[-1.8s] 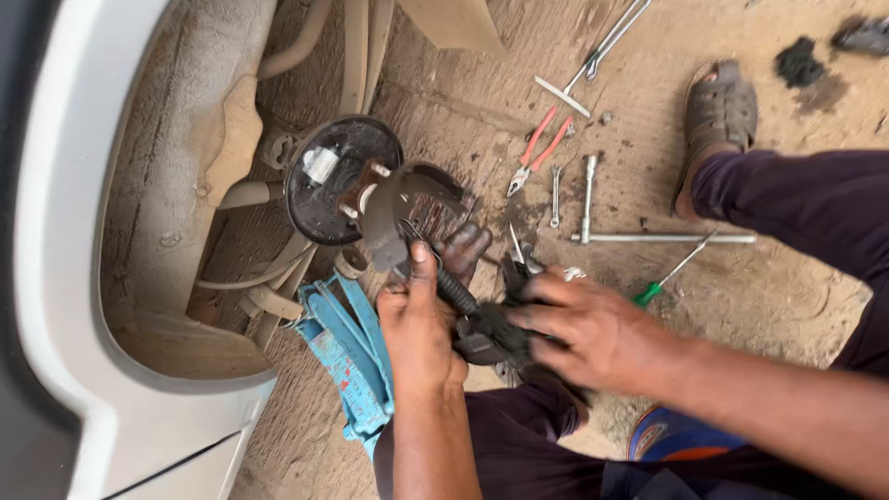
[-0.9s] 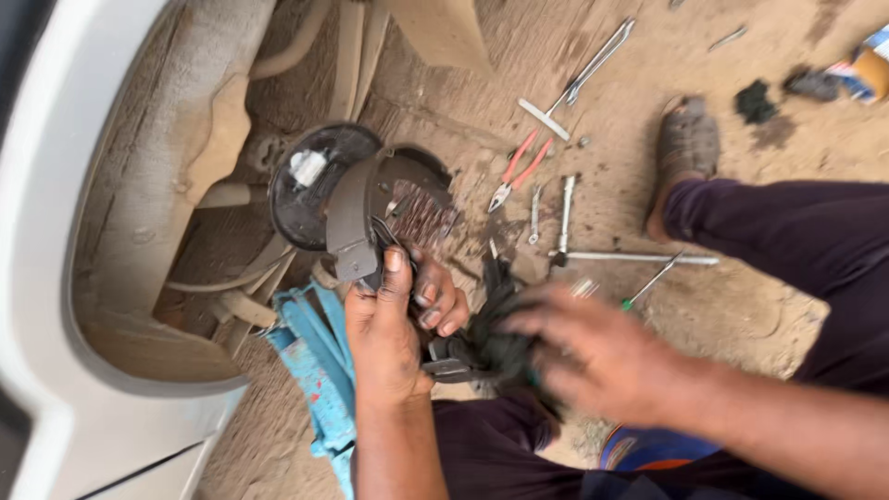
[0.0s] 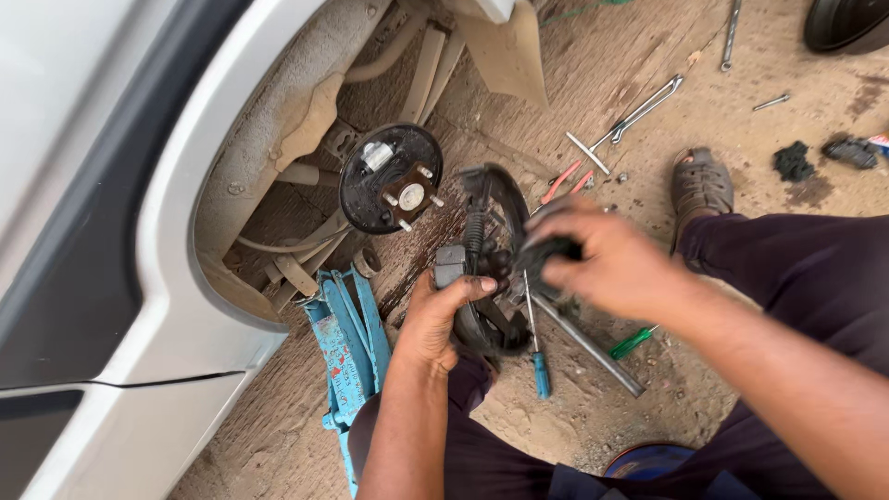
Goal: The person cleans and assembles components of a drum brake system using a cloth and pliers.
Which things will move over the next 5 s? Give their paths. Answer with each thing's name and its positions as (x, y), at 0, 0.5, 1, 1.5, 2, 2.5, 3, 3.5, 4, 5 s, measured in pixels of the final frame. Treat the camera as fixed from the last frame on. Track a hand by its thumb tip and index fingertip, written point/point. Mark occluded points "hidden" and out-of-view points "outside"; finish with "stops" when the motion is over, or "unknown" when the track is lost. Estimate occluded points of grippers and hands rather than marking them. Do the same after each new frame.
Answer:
brake shoe assembly with spring: (486, 257) (445, 213) (444, 210) (425, 228) (402, 241) (405, 257) (416, 241) (330, 280) (344, 267) (361, 250)
dark cleaning rag: (545, 261) (472, 319) (436, 286) (609, 252) (623, 276) (619, 263) stops
green-handled screwdriver: (639, 339) (639, 339) (639, 339) (639, 339) (639, 339) (651, 349) (573, 302) (506, 306) (490, 317) (536, 276)
left hand: (485, 283)/(482, 261) (449, 290)/(450, 242) (401, 243)/(423, 243) (381, 234)/(401, 218) (376, 284)/(404, 272) (362, 296)/(396, 281) (360, 259)/(399, 246) (268, 348)/(305, 319) (310, 316)/(348, 299) (265, 321)/(343, 253)
right hand: (550, 276)/(532, 251) (485, 349)/(477, 318) (474, 323)/(449, 284) (626, 260)/(604, 242) (654, 276)/(628, 264) (667, 340)/(667, 333) (584, 308)/(586, 294) (602, 321)/(581, 309) (506, 329)/(509, 324) (577, 304)/(559, 275)

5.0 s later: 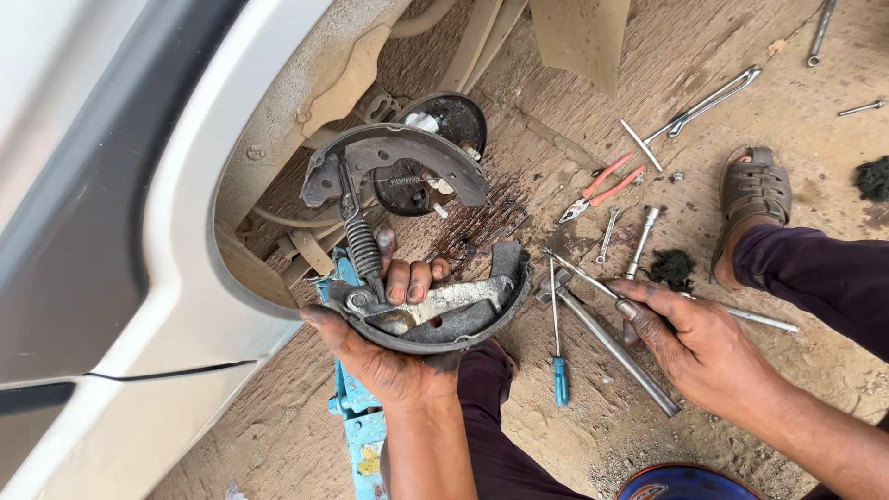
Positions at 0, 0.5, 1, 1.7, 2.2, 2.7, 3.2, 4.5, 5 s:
brake shoe assembly with spring: (410, 243) (418, 236) (425, 235) (427, 235) (425, 234) (420, 238) (416, 233) (386, 262) (426, 263)
green-handled screwdriver: (597, 285) (600, 287) (597, 293) (587, 307) (579, 301) (558, 325) (563, 329) (661, 312) (676, 316)
left hand: (295, 323)/(386, 244) (306, 312)/(397, 233) (320, 302)/(398, 228) (331, 296)/(406, 230) (330, 295)/(387, 227) (339, 293)/(399, 239) (366, 300)/(401, 237) (346, 351)/(389, 285) (359, 338)/(411, 295)
right hand: (640, 320)/(620, 285) (624, 316)/(598, 276) (625, 327)/(600, 286) (621, 345)/(593, 305) (610, 343)/(586, 302) (603, 356)/(575, 318) (585, 373)/(563, 324) (676, 335)/(667, 328) (681, 270)/(690, 263)

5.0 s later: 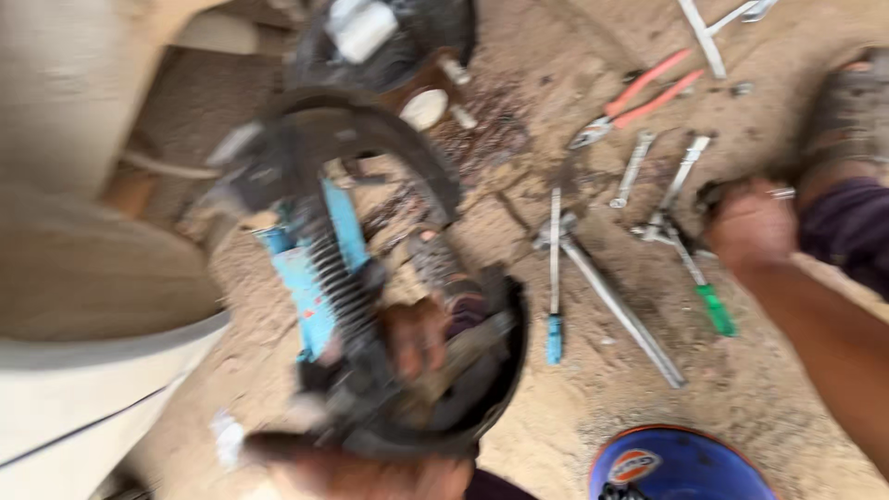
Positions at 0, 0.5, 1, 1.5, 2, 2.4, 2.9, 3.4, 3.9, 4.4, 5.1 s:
brake shoe assembly with spring: (375, 278) (437, 239) (442, 285) (418, 307) (430, 298) (441, 296) (467, 268) (450, 256) (456, 272) (464, 301) (437, 296)
dark cleaning rag: (715, 201) outside outside (674, 415) (548, 390) (566, 403) outside (453, 457) (507, 440) (515, 366) (523, 431)
left hand: (263, 439)/(356, 324) (309, 307)/(429, 262) (299, 340)/(419, 264) (193, 357)/(349, 281) (283, 329)/(402, 284) (271, 342)/(379, 322) (348, 330)/(462, 272) (308, 350)/(430, 276) (300, 355)/(433, 283) (344, 317)/(401, 229) (388, 323)/(385, 290)
right hand: (714, 210)/(727, 201) (488, 498)/(430, 448) (576, 484)/(517, 447) (664, 362)/(634, 316) (557, 389)/(516, 351) (570, 393)/(517, 344) (518, 410)/(472, 375) (518, 418)/(476, 394) (528, 392)/(519, 364) (523, 351)/(488, 299) (520, 410)/(485, 382)

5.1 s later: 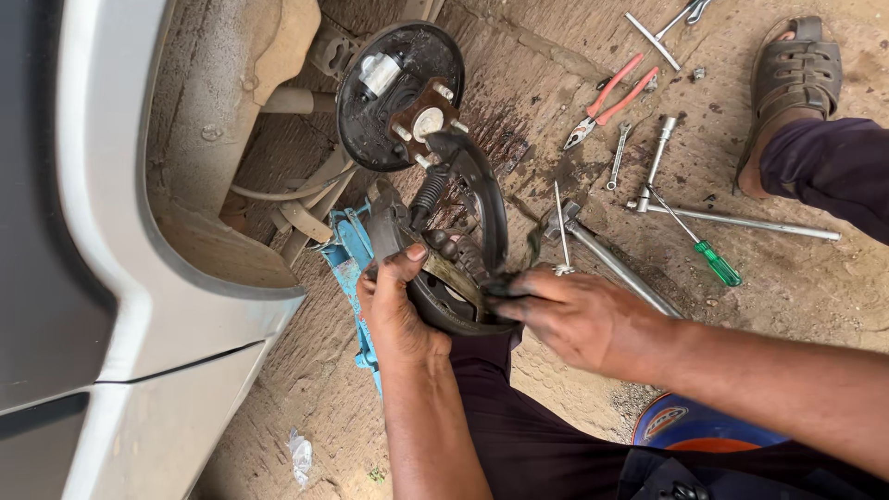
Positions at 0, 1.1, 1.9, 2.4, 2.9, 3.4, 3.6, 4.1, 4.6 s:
brake shoe assembly with spring: (447, 236) (465, 199) (452, 204) (448, 203) (463, 201) (454, 189) (470, 196) (490, 195) (483, 205)
dark cleaning rag: (500, 289) (506, 281) (545, 284) (566, 245) (545, 279) (542, 255) (552, 276) (522, 216) (510, 218)
left hand: (413, 254)/(411, 238) (424, 269)/(417, 209) (429, 282)/(425, 232) (405, 285)/(396, 221) (410, 296)/(419, 226) (381, 266)/(397, 211) (391, 270)/(416, 215) (455, 262)/(456, 217) (456, 258)/(443, 235)
right hand: (523, 323)/(491, 302) (562, 333)/(530, 307) (575, 316)/(552, 282) (560, 276)/(550, 237) (560, 292)/(526, 259) (556, 263)/(541, 246) (581, 293)/(548, 268) (529, 232)/(512, 179) (538, 243)/(513, 201)

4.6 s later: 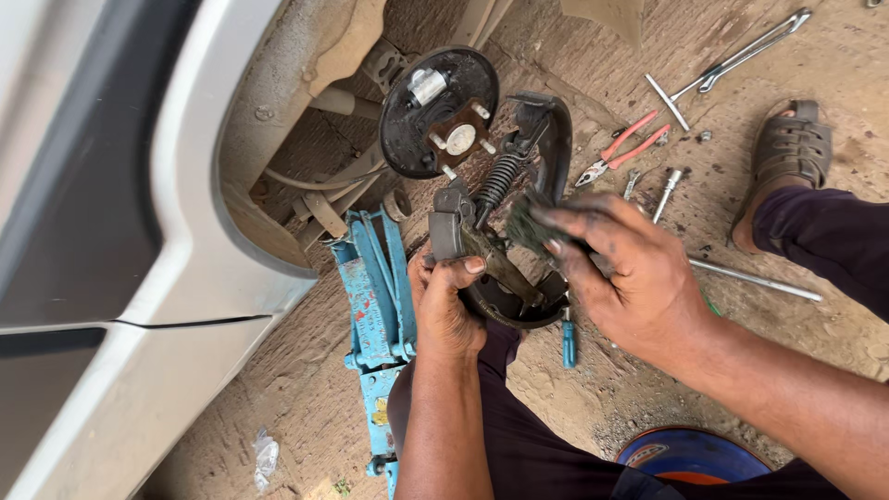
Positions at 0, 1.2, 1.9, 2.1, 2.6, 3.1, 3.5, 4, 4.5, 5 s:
brake shoe assembly with spring: (507, 215) (529, 255) (533, 260) (537, 251) (531, 243) (540, 235) (559, 243) (559, 245) (560, 249) (569, 237)
dark cleaning rag: (535, 225) (541, 230) (537, 224) (553, 162) (566, 174) (592, 291) (544, 173) (530, 184) (608, 210) (542, 237)
left hand: (475, 259)/(465, 238) (509, 269)/(509, 252) (498, 266)/(480, 246) (519, 261)/(521, 251) (507, 245)/(525, 234) (464, 219)/(523, 208) (483, 207)/(551, 193) (461, 194)/(552, 171) (510, 194)/(531, 185) (502, 181)/(535, 185)
right hand: (557, 252)/(540, 211) (554, 249)/(555, 213) (566, 237)/(562, 218) (560, 181)/(537, 153) (601, 204)/(579, 170) (600, 276)/(575, 253) (590, 252)/(569, 219) (534, 225)/(515, 175) (660, 226)/(651, 212) (549, 250)/(541, 226)

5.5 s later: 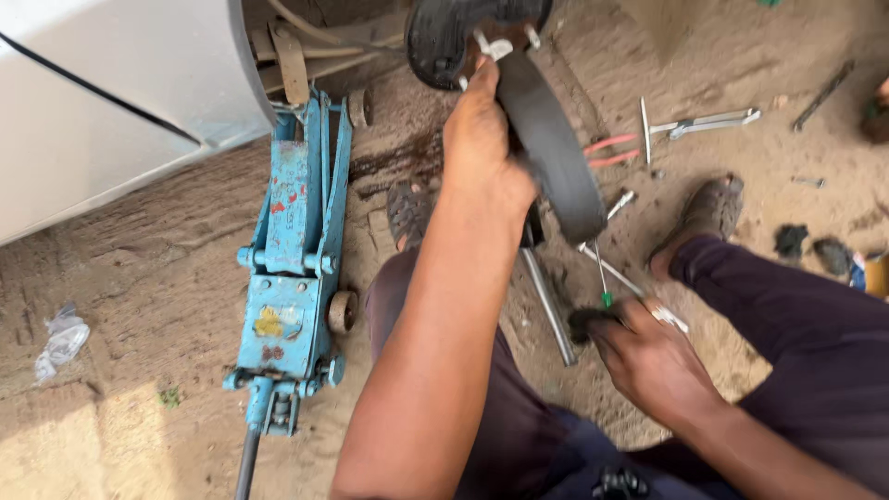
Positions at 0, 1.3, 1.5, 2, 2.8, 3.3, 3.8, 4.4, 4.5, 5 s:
brake shoe assembly with spring: (549, 153) (545, 153) (542, 147) (508, 141) (490, 149) (529, 143) (553, 102) (614, 74) (693, 61) (683, 203)
dark cleaning rag: (590, 325) (617, 192) (618, 182) (558, 239) (558, 206) (608, 135) (605, 22) (713, 35) outside (759, 28)
left hand: (490, 45)/(532, 56) (458, 101)/(494, 88) (451, 122)/(486, 92) (422, 126)/(455, 99) (409, 130)/(446, 104) (459, 116)/(491, 91) (505, 96)/(540, 51) (579, 68)/(578, 36) (631, 66)/outside (687, 164)/(662, 108)
right hand: (608, 333)/(602, 317) (602, 225)/(631, 164) (603, 202)/(643, 155) (543, 242)/(540, 240) (547, 245)/(555, 228) (601, 201)/(606, 153) (601, 78)/(609, 23) (694, 97)/(747, 20) (737, 53)/outside (813, 71)/(772, 19)

